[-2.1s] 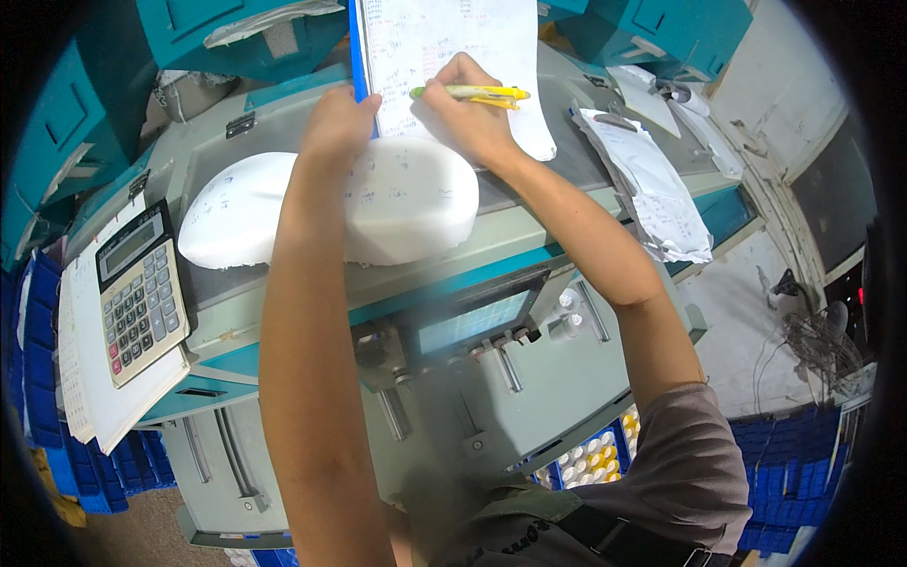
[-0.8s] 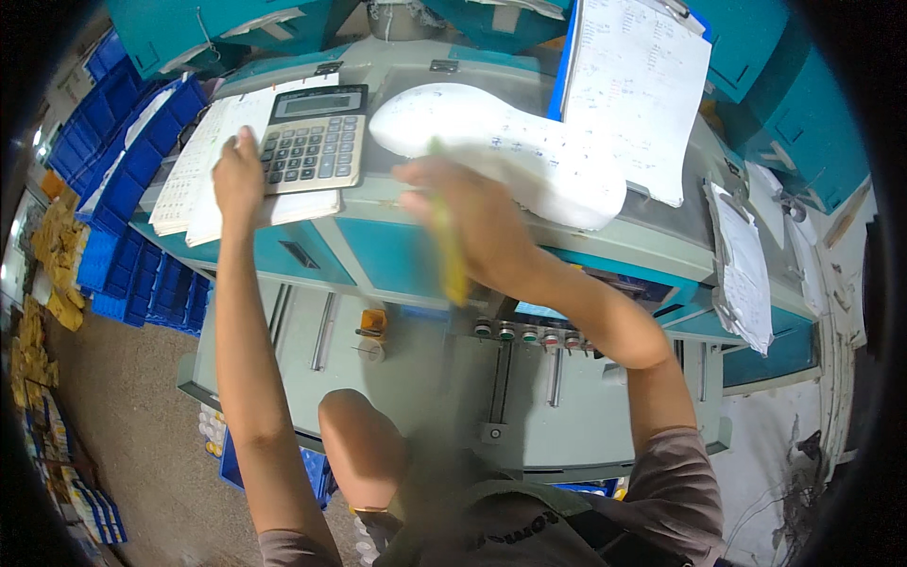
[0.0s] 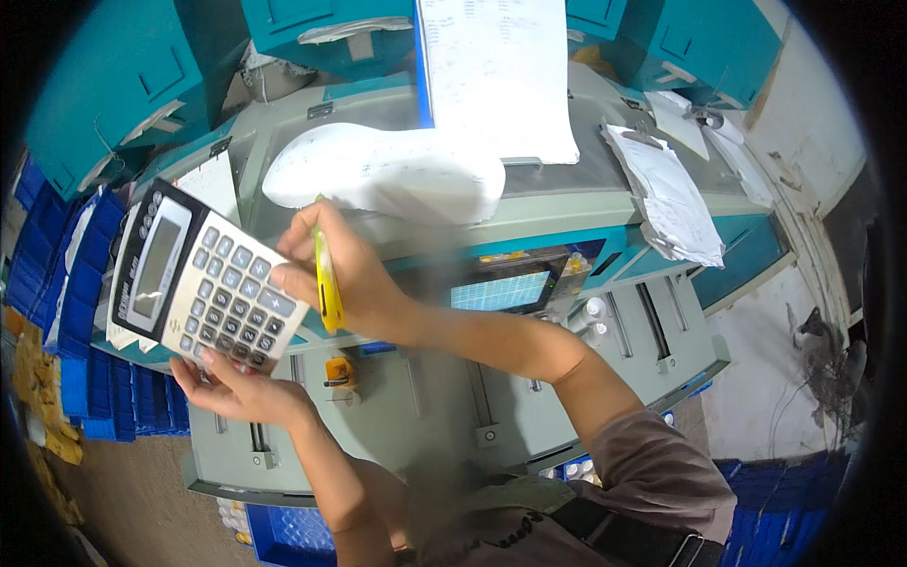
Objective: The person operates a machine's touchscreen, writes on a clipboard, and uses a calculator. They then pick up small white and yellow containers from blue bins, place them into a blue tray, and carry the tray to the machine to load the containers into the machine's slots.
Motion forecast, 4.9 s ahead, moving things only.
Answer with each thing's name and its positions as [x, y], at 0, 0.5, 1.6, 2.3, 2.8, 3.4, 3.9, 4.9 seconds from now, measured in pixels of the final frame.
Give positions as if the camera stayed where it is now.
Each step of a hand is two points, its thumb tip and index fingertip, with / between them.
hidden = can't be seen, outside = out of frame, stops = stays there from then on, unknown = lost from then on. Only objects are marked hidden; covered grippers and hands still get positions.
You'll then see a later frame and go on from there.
yellow and green pen: [326, 269] [360, 303] [373, 303] [530, 158] [521, 91] [507, 103] [506, 105] [501, 84]
desktop calculator: [210, 283] [249, 287] [261, 295] [212, 210] [203, 229] stops
left hand: [200, 353]/[177, 354] [255, 362]/[212, 352] [237, 356]/[230, 338] [199, 187]/[163, 190] [456, 120]/[436, 107] [448, 129]/[434, 109] [450, 128]/[434, 106] [454, 128]/[439, 99]
right hand: [281, 281]/[297, 247] [311, 303]/[324, 268] [350, 317]/[336, 283] [527, 145]/[513, 123] [512, 103]/[504, 87] [497, 109]/[480, 90] [496, 110]/[477, 93] [487, 100]/[481, 81]

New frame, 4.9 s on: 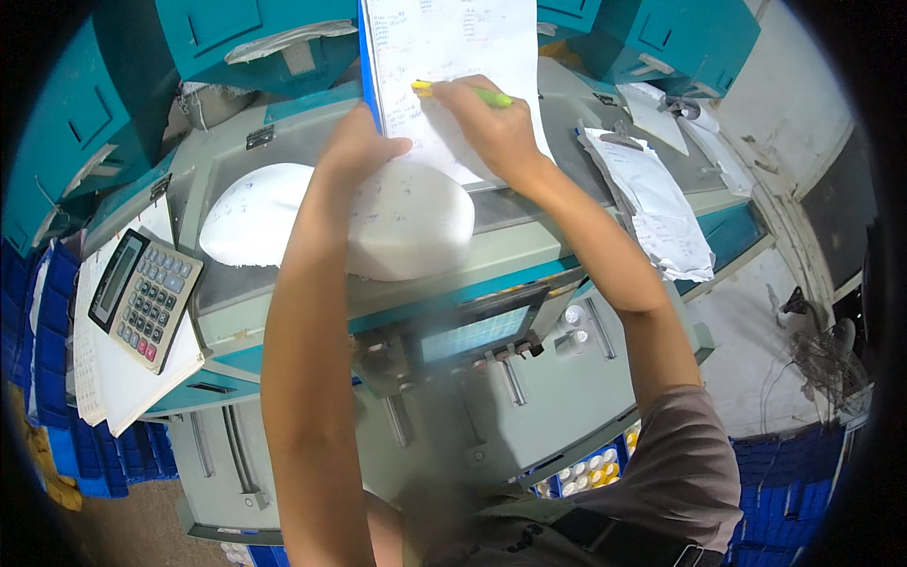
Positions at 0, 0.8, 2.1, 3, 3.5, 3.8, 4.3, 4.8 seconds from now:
yellow and green pen: [465, 94] [479, 102] [519, 104] [566, 173] stops
curved white paper pad: [351, 220] [351, 220] [351, 220] [333, 213] [279, 232] stops
left hand: [410, 145]/[392, 112] [411, 143]/[397, 116] [410, 143]/[391, 117] [310, 491]/[284, 476] [336, 509]/[305, 498] [333, 536]/[314, 514] [390, 560]/[394, 537] outside/[451, 552]
right hand: [448, 112]/[440, 90] [433, 91]/[446, 97] [471, 87]/[484, 89] [404, 273]/[443, 172] [361, 276]/[390, 194] [459, 266]/[485, 213] [448, 293]/[473, 214] [436, 284]/[460, 209]

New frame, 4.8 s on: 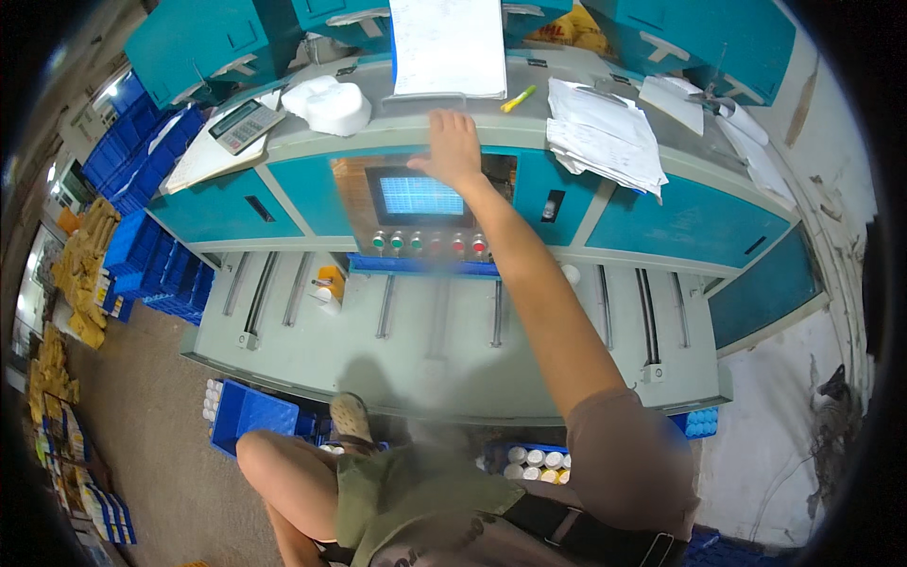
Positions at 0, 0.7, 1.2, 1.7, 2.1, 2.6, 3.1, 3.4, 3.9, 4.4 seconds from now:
left hand: [335, 433]/[350, 425] [354, 449]/[364, 443] [363, 455]/[369, 449] [388, 468]/[390, 463] [392, 478]/[393, 473] [380, 490]/[379, 485] [372, 500]/[371, 495] unknown
right hand: [413, 162]/[435, 114] [423, 167]/[438, 113] [421, 166]/[436, 113] [422, 167]/[438, 113] [421, 168]/[438, 114] [422, 168]/[439, 115] [423, 168]/[439, 115] [424, 166]/[440, 113] [412, 193]/[423, 143] outside

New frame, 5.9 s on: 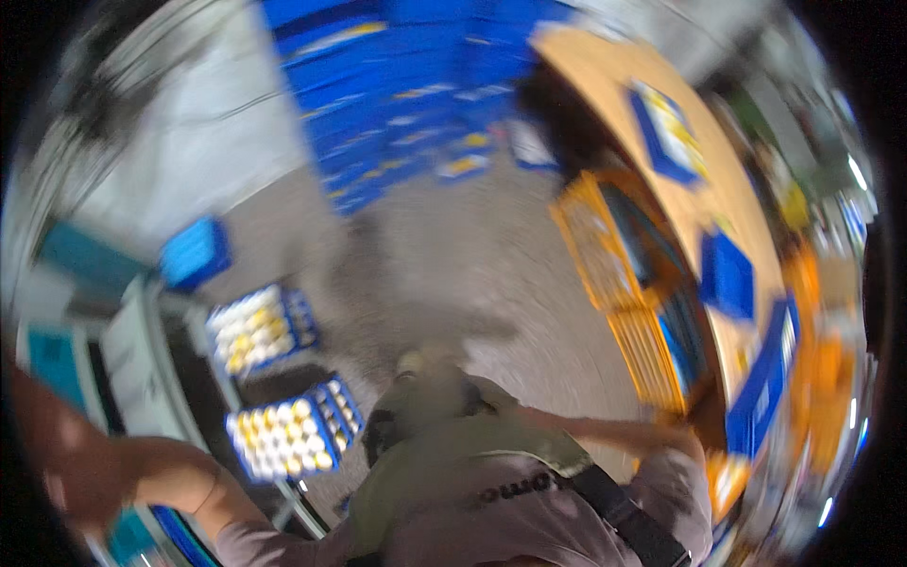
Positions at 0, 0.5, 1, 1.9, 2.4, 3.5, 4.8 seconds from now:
shallow blue tray: [727, 276] [727, 276] [727, 276] [721, 318] stops
stack of white and yellow cups: hidden [746, 348] [746, 348] [742, 351] [759, 325] [741, 303] [742, 304]
right hand: [508, 448]/[487, 404] [513, 484]/[524, 447] [605, 439]/[607, 417] [737, 346]/[743, 353] [759, 319]/[750, 306] [742, 293]/[731, 290] [748, 319]/[736, 312]

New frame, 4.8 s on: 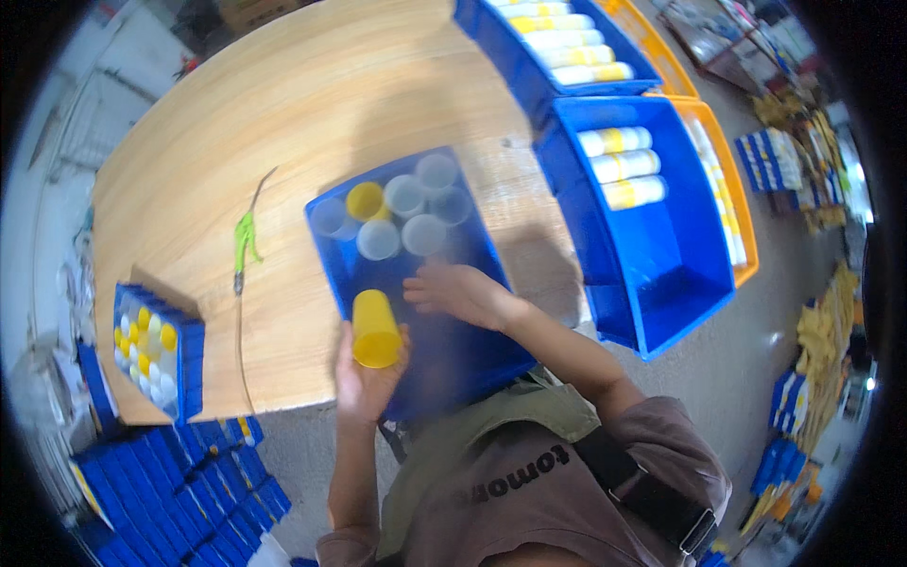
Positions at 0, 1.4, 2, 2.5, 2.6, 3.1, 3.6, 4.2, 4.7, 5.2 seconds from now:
stack of white and yellow cups: [633, 193] [464, 404] [417, 413] [400, 408] [408, 418] [429, 384] [410, 403] hidden hidden hidden
stack of white and yellow cups: [625, 166] [625, 166] [625, 166] [625, 166] [625, 166] [625, 166] [625, 166] [625, 166] [626, 195] [476, 353]
yellow cup: [376, 329] [348, 264] stops
yellow cup: hidden hidden [395, 349] [393, 272] stops
white cup: hidden hidden hidden hidden [377, 317] [360, 295] stops
translucent cup: hidden hidden hidden hidden hidden hidden hidden [386, 349] [372, 331] [372, 331]
left hand: [340, 323]/[380, 311] [433, 383]/[468, 357] [371, 393]/[426, 379] [367, 399]/[419, 393] [373, 404]/[419, 392] [411, 405]/[446, 395] [384, 414]/[424, 400] [357, 353]/[391, 343] [423, 370]/[434, 359] [482, 344]/[460, 313]
right hand: [434, 255]/[414, 267] [450, 292]/[432, 321] [423, 301]/[398, 326] [390, 327]/[379, 345] [395, 324]/[382, 343] [435, 344]/[419, 351] [409, 338]/[396, 357] [604, 258]/[586, 245] [620, 205]/[622, 174] [501, 298]/[486, 276]

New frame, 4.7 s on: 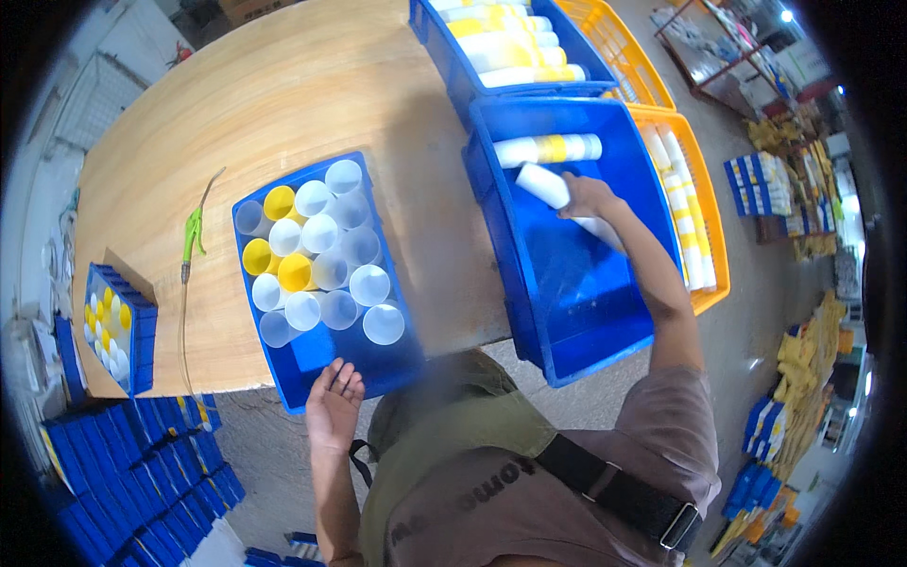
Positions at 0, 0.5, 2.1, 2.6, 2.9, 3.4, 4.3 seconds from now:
stack of white and yellow cups: [571, 206] [341, 364] [323, 488] [321, 484] [294, 464] [277, 481] [313, 491]
left hand: [322, 369]/[338, 360] [344, 349]/[341, 317] [311, 492]/[326, 451] [313, 488]/[330, 443] [291, 469]/[311, 438] [272, 490]/[290, 448] [302, 485]/[297, 473]
right hand: [562, 217]/[568, 184] [367, 305]/[365, 282] [366, 450]/[333, 438] [362, 421]/[333, 402] [353, 404]/[327, 368] [321, 388]/[310, 337] [309, 385]/[316, 371]

